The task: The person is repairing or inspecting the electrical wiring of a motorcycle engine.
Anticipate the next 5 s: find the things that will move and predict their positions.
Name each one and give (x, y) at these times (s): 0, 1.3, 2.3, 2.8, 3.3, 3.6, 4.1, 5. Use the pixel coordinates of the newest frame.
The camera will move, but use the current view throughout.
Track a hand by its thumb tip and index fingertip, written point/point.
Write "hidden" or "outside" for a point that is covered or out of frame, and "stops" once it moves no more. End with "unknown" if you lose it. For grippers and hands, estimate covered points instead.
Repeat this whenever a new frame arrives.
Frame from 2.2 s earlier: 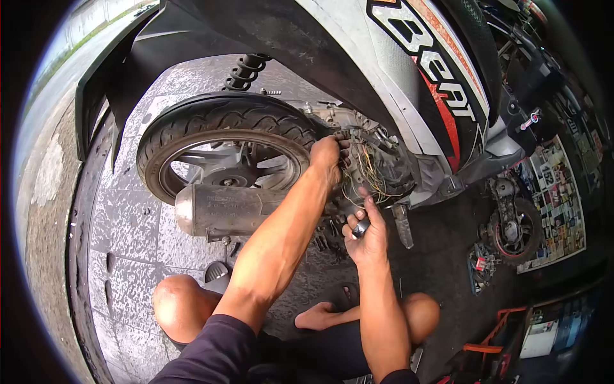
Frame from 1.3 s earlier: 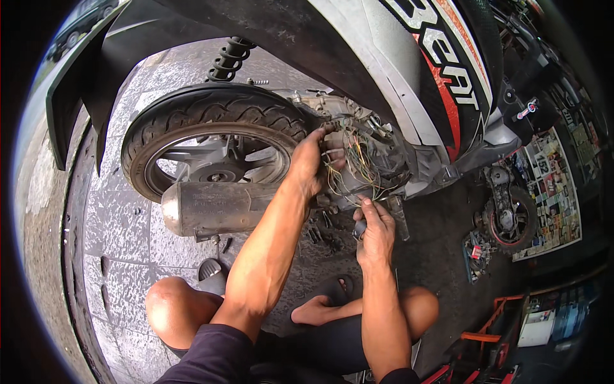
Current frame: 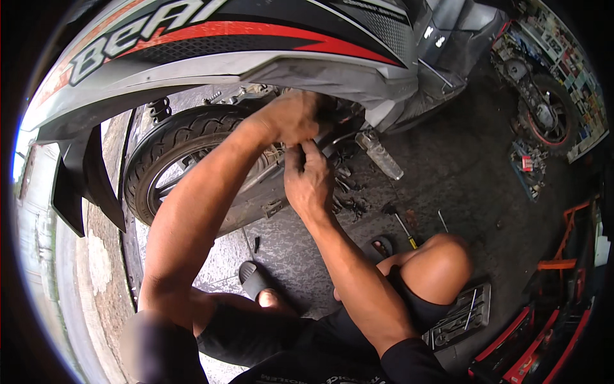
roll of black electrical tape: hidden (309, 140) (299, 149) (296, 143) (291, 143) (292, 143) (307, 130) (314, 137)
bundle of multicolored wires: hidden (329, 117) (321, 108) (320, 110) (318, 110) (313, 113) (322, 118) (337, 119)
left hand: (322, 128)/(331, 107) (317, 118)/(322, 108) (299, 110)/(304, 105) (299, 113)/(294, 107) (293, 122)/(296, 97) (291, 122)/(301, 104) (299, 124)/(303, 113) (317, 115)/(318, 112)
right hand: (291, 144)/(293, 141) (306, 140)/(312, 124) (317, 113)/(308, 116) (310, 113)/(310, 107) (311, 114)/(309, 108) (314, 122)/(305, 119) (314, 128)/(306, 125) (316, 135)/(315, 131)

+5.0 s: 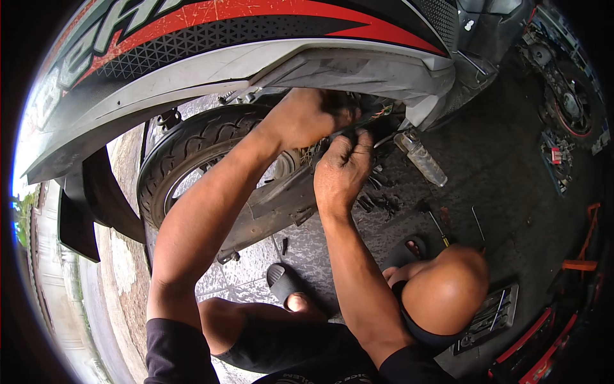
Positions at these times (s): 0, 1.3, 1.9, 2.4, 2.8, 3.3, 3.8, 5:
roll of black electrical tape: (343, 137) (345, 140) (379, 150) (405, 159) (405, 143) (403, 143) (407, 143) (394, 145)
bundle of multicolored wires: (369, 116) hidden hidden hidden (314, 106) (339, 142) (339, 142) hidden
left hand: (347, 113)/(346, 108) (361, 115)/(349, 107) (357, 142)/(356, 111) (380, 139)/(371, 119) (374, 144)/(374, 113) outside (316, 151)/(294, 141) (370, 126)/(367, 114)
right hand: (346, 136)/(344, 130) (334, 142)/(343, 132) (391, 125)/(391, 105) (403, 113)/(398, 109) (395, 108)/(400, 109) (395, 111)/(399, 108) (397, 105)/(401, 106) (390, 105)/(389, 103)

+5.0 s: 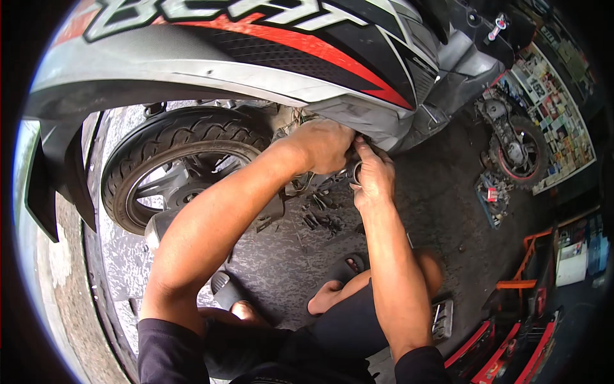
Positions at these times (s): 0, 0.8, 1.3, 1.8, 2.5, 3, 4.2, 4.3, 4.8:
left hand: (341, 153)/(338, 142) (342, 143)/(338, 137) (333, 141)/(332, 129) (340, 144)/(340, 134) (336, 147)/(335, 146) (335, 152)/(334, 147) (330, 166)/(337, 150) (336, 166)/(331, 153) (343, 151)/(332, 144)
right hand: (359, 139)/(357, 137) (358, 143)/(353, 142) (356, 144)/(350, 144) (348, 142)/(342, 148) (349, 145)/(345, 151) (350, 143)/(344, 157) (352, 145)/(347, 151) stops

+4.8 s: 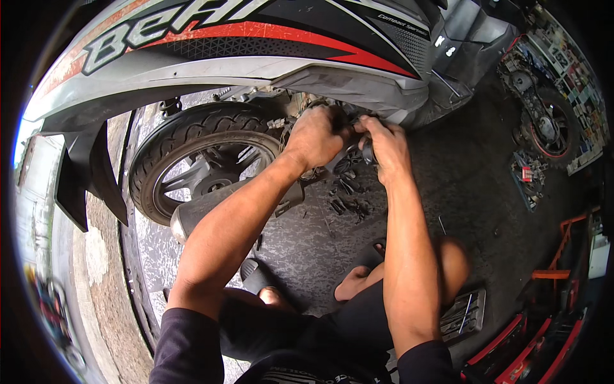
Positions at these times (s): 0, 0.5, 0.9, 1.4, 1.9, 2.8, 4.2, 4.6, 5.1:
roll of black electrical tape: (369, 152) (366, 145) (365, 143) (369, 132) (374, 132) (384, 139) (380, 127) stops
bundle of multicolored wires: (349, 127) (351, 123) (350, 120) (326, 128) (328, 140) (339, 136) (336, 125) (340, 119) (339, 116)
left hand: (352, 130)/(341, 125) (348, 130)/(341, 125) (353, 131)/(342, 118) (353, 115)/(356, 116) (358, 116)/(354, 111) (358, 108)/(353, 103) (361, 103)/(365, 104) (367, 101)/(372, 102) (367, 106)/(365, 116)
right hand: (363, 121)/(358, 128) (360, 111)/(360, 117) (360, 107)/(362, 113) (363, 102)/(364, 107) (364, 102)/(367, 106) (392, 125)/(388, 121) (385, 126)/(378, 128) stops

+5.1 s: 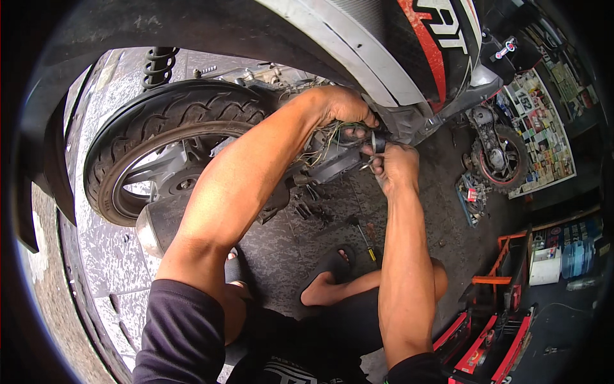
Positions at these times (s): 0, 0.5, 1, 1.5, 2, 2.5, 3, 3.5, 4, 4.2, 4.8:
bundle of multicolored wires: (345, 128) (340, 136) (330, 151) (324, 161) (319, 163) (367, 133) (367, 134) (371, 127) (373, 123) (374, 129) (376, 130)
left hand: (376, 126)/(371, 134) (377, 125)/(370, 128) (366, 134)/(363, 128) (360, 139)/(360, 133) (361, 141)/(357, 135) (363, 137)/(356, 133) (366, 134)/(357, 126) (368, 133)/(360, 128) (373, 129)/(363, 128) (372, 127)/(363, 124) (371, 133)/(360, 129)
right hand: (384, 143)/(375, 141) (384, 143)/(376, 146) (389, 141)/(386, 141) (392, 138)/(390, 136) (384, 134)/(383, 138) (378, 128)/(384, 150) (376, 142)/(382, 142) (378, 137)/(382, 128) (374, 136)/(380, 127) (377, 141)/(379, 135) (382, 127)/(382, 130)

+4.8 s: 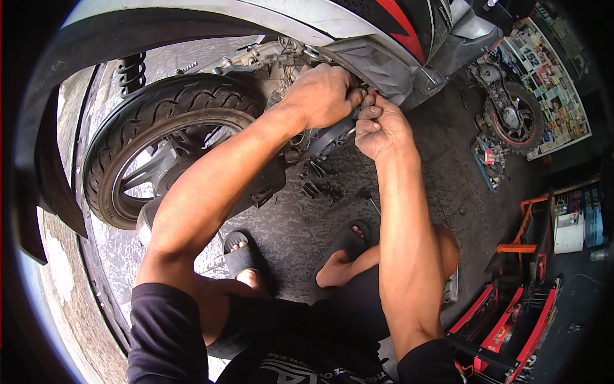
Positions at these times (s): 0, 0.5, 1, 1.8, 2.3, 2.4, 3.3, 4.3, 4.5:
bundle of multicolored wires: (363, 91) (335, 105) (333, 106) (328, 122) (295, 123) (293, 125) (324, 104) (331, 104) (333, 105)
left hand: (356, 94)/(346, 93) (339, 86)/(343, 81) (344, 85)/(348, 74) (345, 78)/(342, 57) (318, 78)/(320, 57) (316, 82)/(318, 61) (331, 82)/(338, 73) (330, 100)/(330, 90) (329, 98)/(330, 88)
right hand: (370, 88)/(370, 91) (366, 85)/(375, 96) (369, 85)/(378, 99) (370, 100)/(384, 120) (351, 99)/(361, 112) (351, 99)/(360, 112) (357, 97)/(353, 102) (350, 106)/(351, 106) (350, 104)/(350, 109)

